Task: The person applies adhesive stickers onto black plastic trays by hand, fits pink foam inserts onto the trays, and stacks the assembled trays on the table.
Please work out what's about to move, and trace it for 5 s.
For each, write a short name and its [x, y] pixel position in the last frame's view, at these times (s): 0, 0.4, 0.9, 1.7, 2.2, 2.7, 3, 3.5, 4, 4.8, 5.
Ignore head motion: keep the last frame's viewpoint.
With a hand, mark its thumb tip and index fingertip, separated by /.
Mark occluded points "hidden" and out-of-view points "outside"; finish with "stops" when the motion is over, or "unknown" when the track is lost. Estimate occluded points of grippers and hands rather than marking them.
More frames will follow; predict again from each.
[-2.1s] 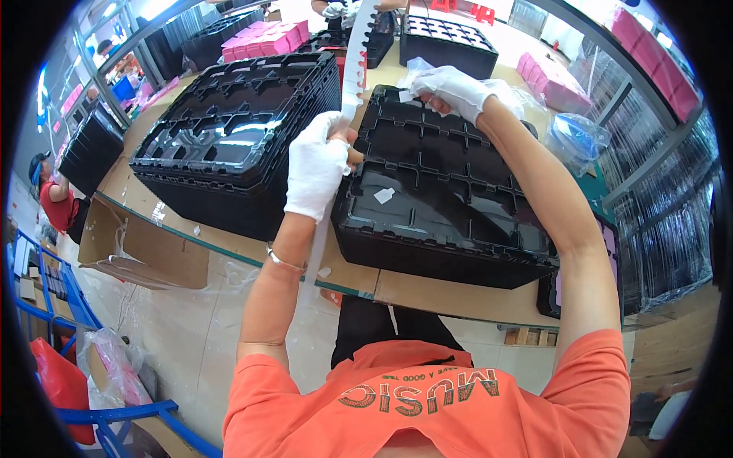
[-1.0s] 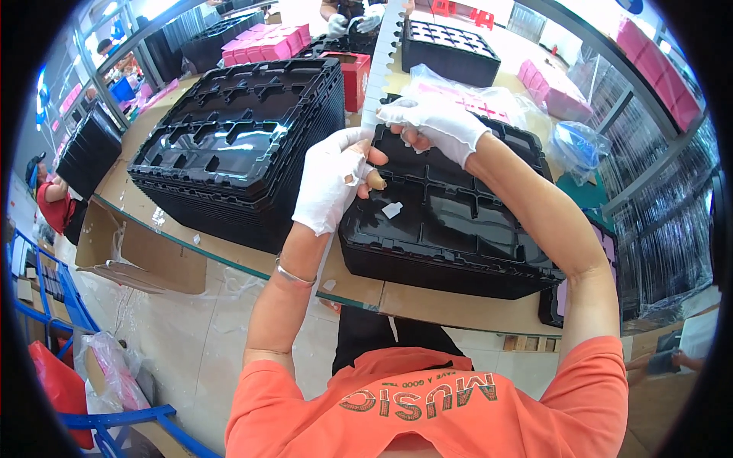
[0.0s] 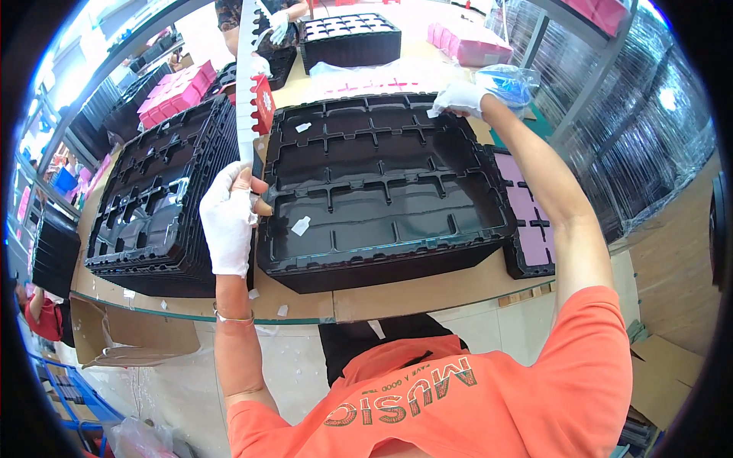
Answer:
white sticker backing strip: [245, 103] [247, 104] [255, 103] [236, 111] [238, 124] [247, 104] [233, 109] [323, 52] stops
small white sticker: [433, 112] [434, 97] [431, 111] stops
small white sticker: hidden hidden hidden hidden hidden [271, 124] [303, 117] [462, 197] stops
left hand: [245, 170]/[252, 163] [248, 167]/[254, 161] [253, 164]/[260, 159] [244, 164]/[252, 155] [250, 170]/[259, 163] [261, 151]/[264, 148] [244, 157]/[239, 150] [220, 177]/[205, 154] [272, 238]/[294, 223] [290, 218]/[285, 212] [291, 219]/[286, 218]
right hand: [433, 106]/[441, 107] [439, 98]/[440, 101] [435, 110]/[443, 107] [315, 127]/[308, 118] [279, 118]/[281, 125] [272, 118]/[280, 126] [322, 110]/[328, 117] [474, 194]/[482, 185] [494, 207]/[466, 192] [518, 216]/[503, 205] [520, 215]/[507, 206]

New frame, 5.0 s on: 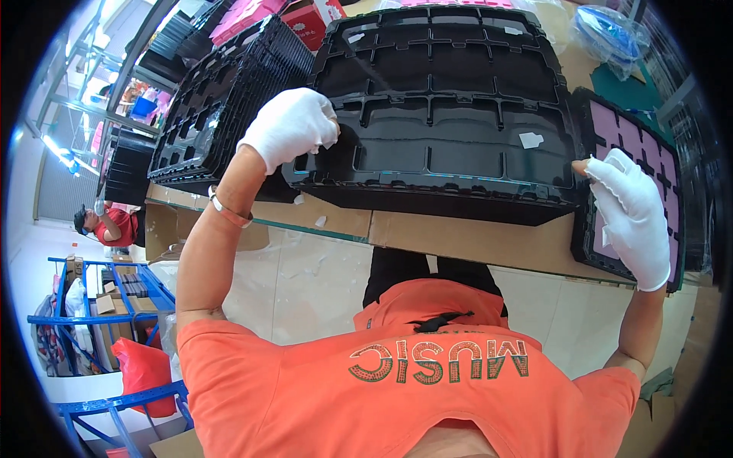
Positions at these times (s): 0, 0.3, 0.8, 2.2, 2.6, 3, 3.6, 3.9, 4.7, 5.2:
small white sticker: [330, 140] [329, 141] [330, 137] hidden [330, 141] [299, 135] hidden hidden hidden hidden
left hand: [330, 132]/[329, 131] [331, 129]/[334, 129] [324, 126]/[330, 124] [318, 139]/[322, 135] [315, 138]/[321, 132] [300, 132]/[296, 127] [521, 132]/[515, 128] [517, 132]/[508, 122] [522, 126]/[519, 123] [526, 126]/[515, 128]
right hand: [599, 186]/[584, 167] [598, 184]/[584, 168] [605, 188]/[590, 173] [591, 179]/[576, 166] [591, 178]/[575, 165] [605, 179]/[590, 164] [620, 197]/[611, 186] [622, 199]/[614, 187] [613, 194]/[604, 177] [622, 200]/[613, 184]

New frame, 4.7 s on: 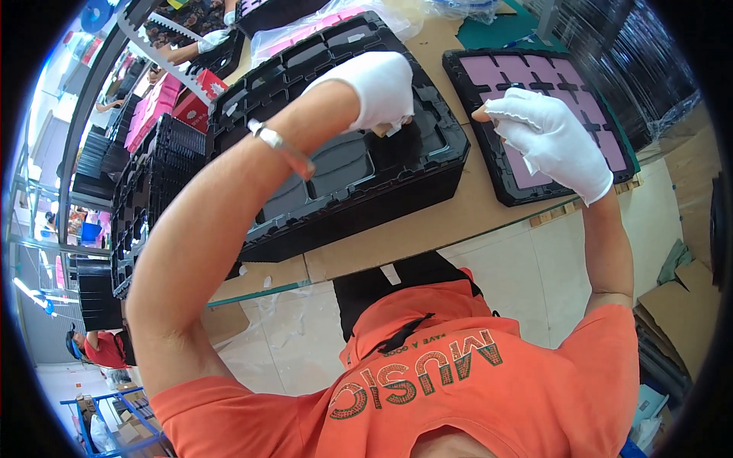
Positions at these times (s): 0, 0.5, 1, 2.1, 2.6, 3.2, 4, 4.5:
small white sticker: [230, 111] [230, 111] [230, 111] [236, 113] [239, 110] [227, 137] [213, 177] hidden
left hand: [391, 116]/[390, 115] [394, 115]/[385, 121] [388, 117]/[381, 124] [233, 107]/[235, 103] [239, 103]/[237, 105] [244, 103]/[237, 107] [191, 153]/[191, 144] [361, 37]/[352, 32]
right hand: [501, 126]/[485, 117] [513, 127]/[497, 117] [517, 130]/[498, 120] [498, 104]/[480, 97] [505, 103]/[489, 98] [505, 107]/[489, 102] [518, 112]/[503, 104] [551, 130]/[538, 121]

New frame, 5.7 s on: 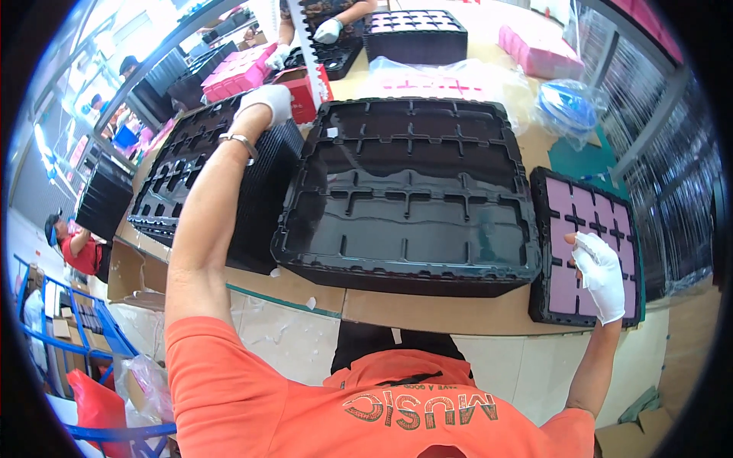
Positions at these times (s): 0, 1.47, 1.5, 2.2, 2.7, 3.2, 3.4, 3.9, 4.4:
pink foam insert sheet: [433, 87] [433, 87] [433, 87] [433, 87] [441, 84] [438, 83] [436, 80] [452, 69] [425, 50]
left hand: [282, 107]/[281, 107] [376, 79]/[384, 77] [382, 81]/[391, 79] [379, 114]/[390, 114] [379, 104]/[380, 104] [383, 101]/[381, 99] [390, 88]/[385, 85] [420, 91]/[409, 60] [348, 70]/[352, 67]
right hand: [578, 250]/[569, 241] [501, 118]/[496, 111] [496, 119]/[491, 111] [490, 133]/[491, 132] [485, 95]/[489, 93] [490, 91]/[490, 94] [486, 77]/[486, 79] [486, 51]/[487, 52] [502, 55]/[496, 48]

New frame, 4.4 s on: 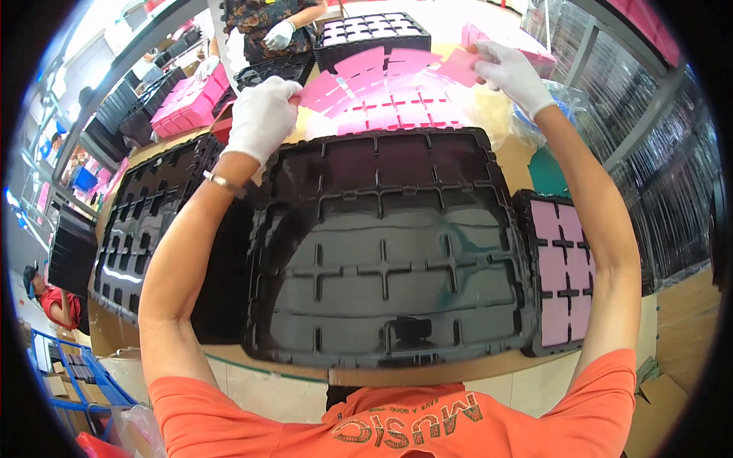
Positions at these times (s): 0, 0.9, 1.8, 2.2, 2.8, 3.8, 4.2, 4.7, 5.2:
black plastic tray: [384, 232] [384, 232] [384, 232] [384, 232] [384, 232] [384, 232] [384, 232] [381, 222] [581, 210]
pink foam insert sheet: [387, 78] [386, 260] [386, 274] [382, 258] [381, 225] [386, 207] [382, 216] [380, 211] [579, 200]
left hand: [293, 101]/[297, 96] [255, 301]/[260, 297] [321, 370]/[293, 314] [323, 360]/[298, 311] [272, 186]/[298, 179] [295, 166]/[317, 154] [240, 226]/[250, 224] [245, 221]/[250, 223] [439, 151]/[441, 137]
right hand: [477, 65]/[469, 55] [515, 289]/[515, 285] [515, 310]/[497, 301] [507, 299]/[487, 294] [487, 164]/[460, 155] [469, 145]/[455, 142] [521, 203]/[515, 204] [516, 205]/[517, 212] [648, 213]/[651, 224]

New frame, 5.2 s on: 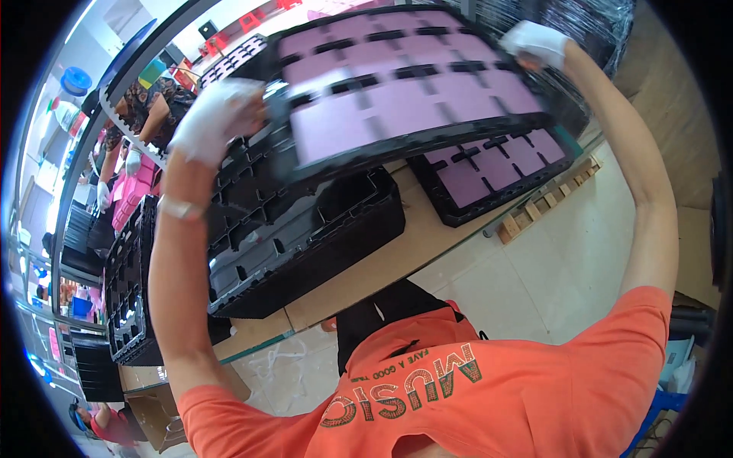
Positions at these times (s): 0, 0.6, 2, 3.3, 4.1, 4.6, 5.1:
white sticker backing strip: [140, 144] [140, 144] [160, 153] [151, 158] [164, 170] [160, 167] [154, 160]
black plastic tray: [407, 82] [485, 145] [431, 141] stops
pink foam insert sheet: [407, 78] [484, 143] [427, 125] stops
small white sticker: hidden hidden hidden [170, 198] [206, 179] [215, 180] hidden
left hand: [262, 117]/[257, 109] [424, 173]/[426, 170] [171, 171]/[165, 173] [180, 210]/[168, 197] [184, 213]/[172, 201] [179, 215]/[178, 198] [174, 201]/[180, 192]
right hand: [507, 50]/[517, 55] [553, 120]/[552, 123] [538, 83]/[529, 75] [165, 198]/[177, 196] [202, 175]/[209, 168] [208, 167]/[210, 158] [168, 183]/[178, 186]

